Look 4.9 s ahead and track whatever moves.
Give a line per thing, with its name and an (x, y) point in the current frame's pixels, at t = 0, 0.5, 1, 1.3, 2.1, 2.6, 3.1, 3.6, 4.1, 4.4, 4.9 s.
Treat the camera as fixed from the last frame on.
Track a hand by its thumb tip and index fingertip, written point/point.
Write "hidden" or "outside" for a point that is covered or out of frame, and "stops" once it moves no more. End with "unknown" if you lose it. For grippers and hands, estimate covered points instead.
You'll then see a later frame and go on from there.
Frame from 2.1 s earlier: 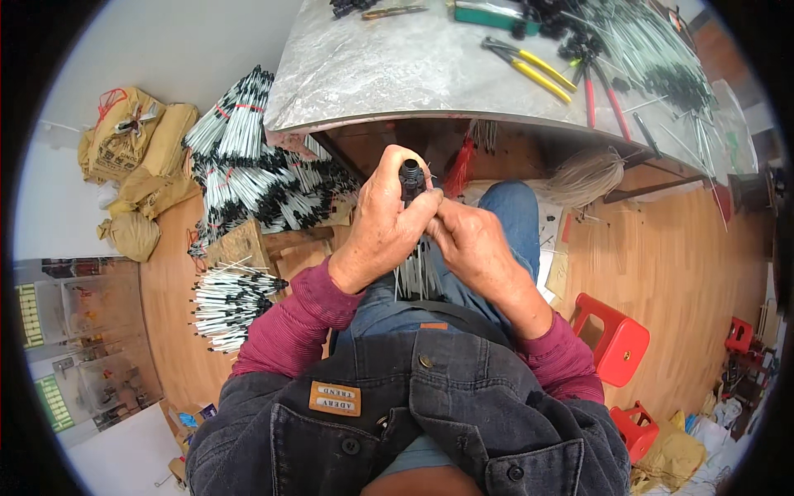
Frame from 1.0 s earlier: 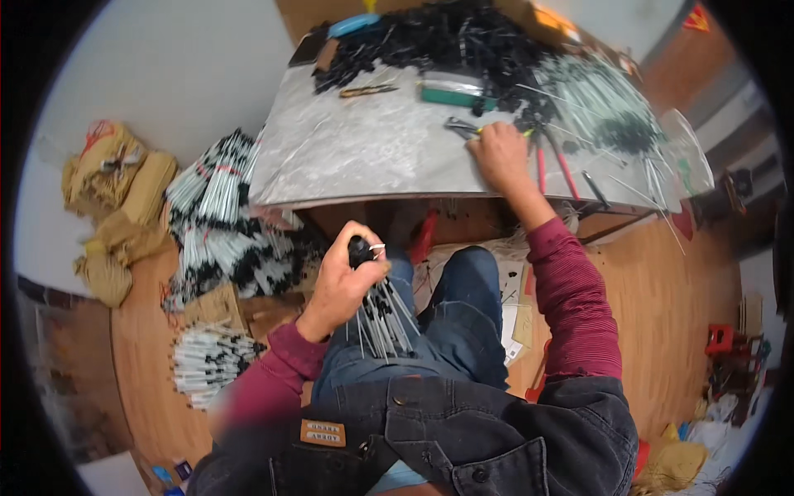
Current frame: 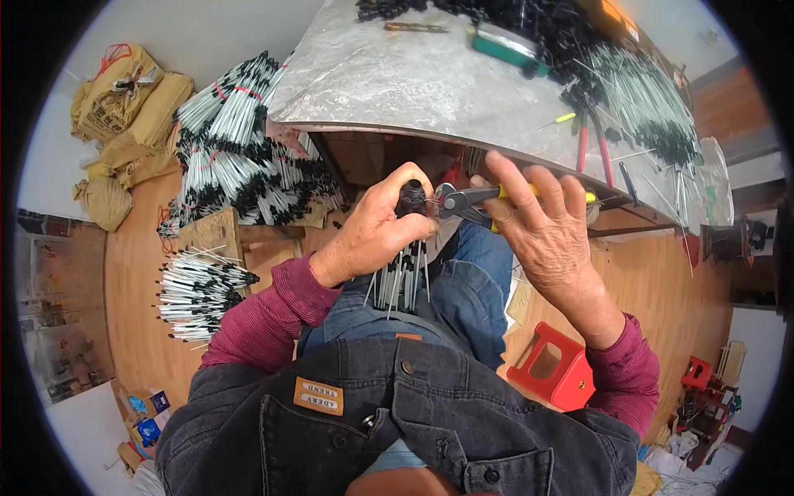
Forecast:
umbrella rib assembly with black hub: (403, 248) (401, 247) (407, 256) (415, 264) (412, 265) (415, 267) (410, 268) (416, 271) (413, 265) stops
yellow-handled end-cutting pliers: (496, 202) (481, 208) (471, 271) (502, 258) (489, 283) (493, 284) (485, 279) (498, 279) (489, 276) (488, 282) (485, 271)
left hand: (436, 236)/(436, 214) (436, 236)/(434, 212) (447, 274)/(463, 241) (470, 276)/(474, 239) (458, 297)/(464, 253) (465, 294)/(470, 252) (462, 296)/(466, 251) (468, 300)/(464, 258) (469, 293)/(460, 261) (462, 297)/(451, 267) (461, 286)/(461, 252)
right hand: (518, 230)/(505, 207) (515, 249)/(511, 231) (489, 325)/(481, 291) (505, 302)/(500, 270) (505, 336)/(483, 317) (513, 329)/(479, 317) (499, 313)/(495, 286) (519, 323)/(486, 303) (495, 317)/(477, 317) (490, 321)/(489, 339) (486, 315)/(497, 325)

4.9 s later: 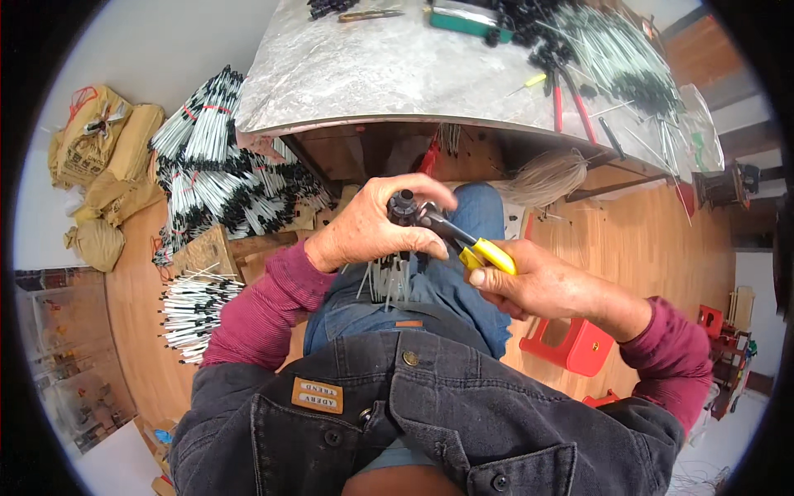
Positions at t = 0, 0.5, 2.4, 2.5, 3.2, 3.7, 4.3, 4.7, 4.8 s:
umbrella rib assembly with black hub: (395, 255) (391, 245) (391, 234) (391, 234) (392, 241) (399, 240) (405, 241) stops
yellow-handled end-cutting pliers: (470, 247) (421, 178) (475, 197) (475, 196) (462, 230) (468, 235) (470, 233) (466, 241) (468, 225)
left hand: (451, 267)/(446, 232) (423, 243)/(419, 212) (426, 236)/(427, 218) (427, 236)/(427, 219) (448, 251)/(443, 221) (450, 263)/(447, 224) (445, 265)/(436, 218) (453, 264)/(444, 219) (450, 256)/(441, 215)
right hand: (481, 292)/(494, 300) (424, 222)/(430, 189) (521, 202)/(510, 169) (522, 202)/(510, 170) (476, 298)/(480, 265) (489, 281)/(488, 243) (489, 311)/(481, 290) (494, 307)/(479, 273) (488, 298)/(478, 261)

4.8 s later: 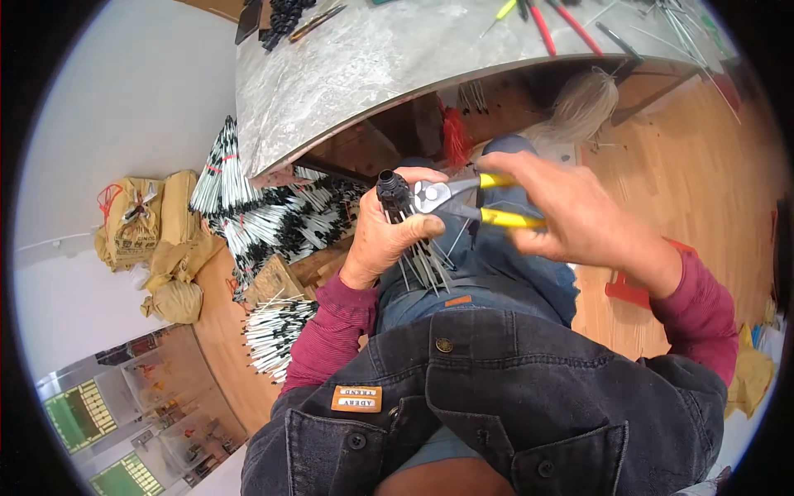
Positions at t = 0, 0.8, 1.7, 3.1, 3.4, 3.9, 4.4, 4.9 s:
umbrella rib assembly with black hub: (411, 236) (426, 245) (421, 245) (425, 247) (398, 225) (312, 233) (337, 242) (437, 188)
yellow-handled end-cutting pliers: (476, 200) (497, 236) (498, 235) (490, 251) (451, 193) (445, 35) stops
left hand: (457, 243)/(445, 199) (466, 265)/(463, 217) (465, 254)/(451, 230) (489, 247)/(473, 233) (427, 190)/(426, 172) (250, 195)/(262, 191) (246, 214)/(265, 216) (340, 207)/(383, 192)
right hand: (518, 273)/(500, 234) (519, 278)/(510, 281) (523, 277)/(536, 287) (509, 296)/(528, 295) (484, 225)/(498, 204) (458, 60)/(481, 36) (477, 242)/(455, 184) (449, 219)/(453, 165)

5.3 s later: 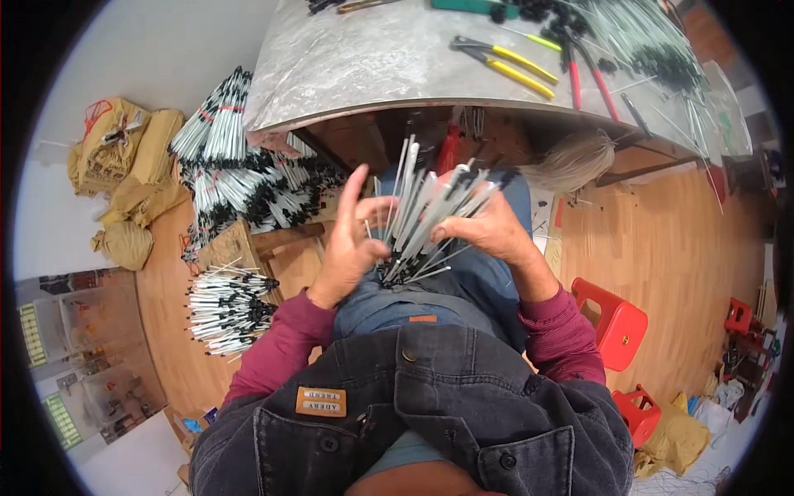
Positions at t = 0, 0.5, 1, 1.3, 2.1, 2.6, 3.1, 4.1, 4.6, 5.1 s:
umbrella rib assembly with black hub: (428, 217) (412, 229) (380, 223) (370, 218) (392, 224) (401, 232) (411, 231) (392, 242) (397, 235) (402, 224)
black plastic umbrella runner: hidden hidden hidden hidden hidden outside outside (391, 225) (400, 214) (402, 208)
left hand: (379, 237)/(370, 186) (410, 241)/(402, 187) (380, 201)/(381, 199) (361, 192)/(363, 192) (389, 228)/(397, 208) outside outside (384, 244)/(403, 236) (393, 239)/(404, 221) (379, 227)/(389, 193)
right hand: (443, 236)/(441, 207) (434, 225)/(423, 224) (423, 188)/(405, 175) (400, 253)/(385, 228) (400, 241)/(393, 235) (407, 252)/(404, 247) (421, 249)/(413, 241) (399, 274)/(396, 265) (402, 265)/(405, 261) (405, 254)/(405, 252)

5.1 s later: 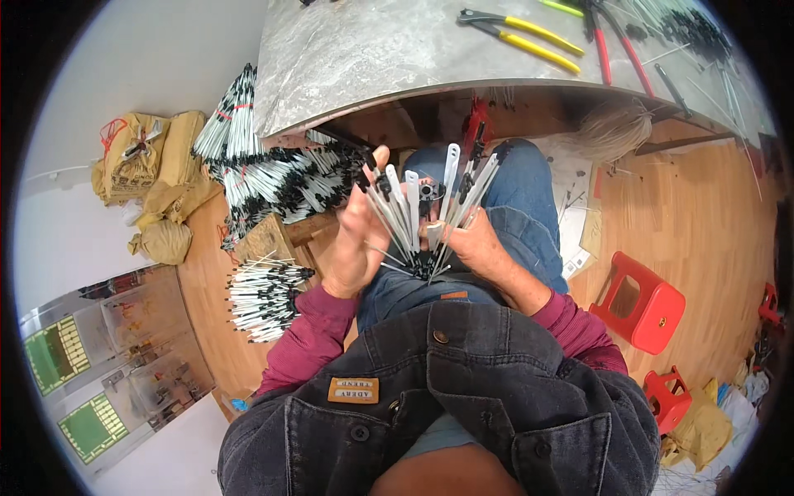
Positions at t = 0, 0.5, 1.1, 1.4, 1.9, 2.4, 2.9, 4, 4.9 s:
umbrella rib assembly with black hub: (426, 213) (416, 218) (435, 249) (438, 254) (430, 264) (450, 273) (446, 226) (473, 243) (470, 288)
black plastic umbrella runner: (427, 192) (414, 196) (432, 227) (439, 235) (431, 239) (453, 263) (444, 211) (468, 233) (471, 275)
left hand: (398, 223)/(408, 184) (419, 217)/(416, 195) (436, 246)/(441, 224) (440, 252)/(445, 230) (434, 265)/(427, 239) (462, 290)/(466, 257) (451, 233)/(428, 192) (475, 262)/(467, 214) (455, 290)/(453, 291)
right hand: (433, 241)/(433, 238) (442, 272)/(431, 242) (475, 260)/(461, 243) (472, 266)/(462, 260) (450, 266)/(459, 260) (467, 270)/(472, 251) (453, 245)/(459, 202) (485, 245)/(476, 226) (462, 303)/(471, 281)

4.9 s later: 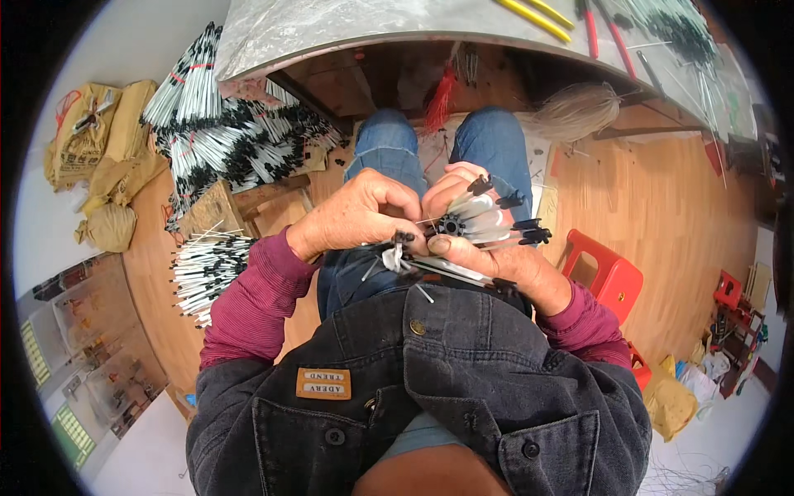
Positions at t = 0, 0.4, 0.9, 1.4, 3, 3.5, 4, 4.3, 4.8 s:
umbrella rib assembly with black hub: (447, 242) (449, 236) (451, 214) (455, 179) (414, 165) (377, 185) (419, 197) (419, 203) (407, 211)
yellow-handled end-cutting pliers: (532, 12) (532, 12) (532, 12) (532, 12) (532, 12) outside (482, 194) (490, 184) (475, 254)
black plastic umbrella runner: (450, 226) (452, 216) (465, 201) hidden hidden hidden (417, 194) (412, 199) (399, 201)
left hand: (428, 246)/(424, 248) (434, 240)/(432, 228) (457, 226)/(465, 210) (422, 148)/(411, 141) (420, 171)/(412, 170) (402, 203)/(392, 196) (446, 218)/(443, 202) (446, 224)/(442, 202) (439, 247)/(438, 206)
right hand: (440, 256)/(449, 232) (446, 266)/(445, 230) (466, 249)/(459, 213) (483, 165)/(473, 157) (476, 118)/(477, 115) outside/(541, 8) (517, 229)/(492, 198) (527, 214)/(500, 184) (502, 281)/(493, 260)

